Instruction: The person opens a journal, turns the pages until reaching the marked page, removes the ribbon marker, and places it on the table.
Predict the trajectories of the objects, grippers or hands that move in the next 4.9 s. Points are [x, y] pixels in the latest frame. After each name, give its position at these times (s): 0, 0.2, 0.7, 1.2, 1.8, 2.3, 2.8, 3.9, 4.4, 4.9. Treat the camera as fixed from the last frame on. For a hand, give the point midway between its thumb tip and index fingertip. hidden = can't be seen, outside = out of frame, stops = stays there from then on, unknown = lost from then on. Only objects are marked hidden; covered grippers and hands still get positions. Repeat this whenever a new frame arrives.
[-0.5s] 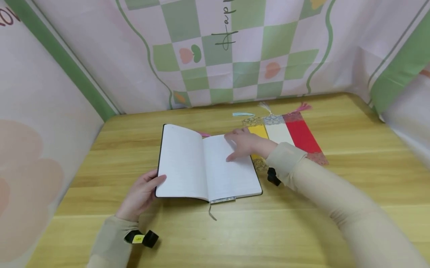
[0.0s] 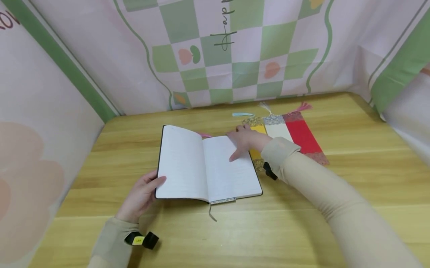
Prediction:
pale green bookmark with pink tassel: [222, 201] [222, 201] [222, 201] [222, 201] [222, 201] [222, 201] [222, 201] [222, 201] [217, 168] [231, 149]
right hand: [236, 146] [236, 146] [237, 150] [241, 151] [228, 159] [203, 181] [199, 189] [239, 148] [231, 156] [244, 138]

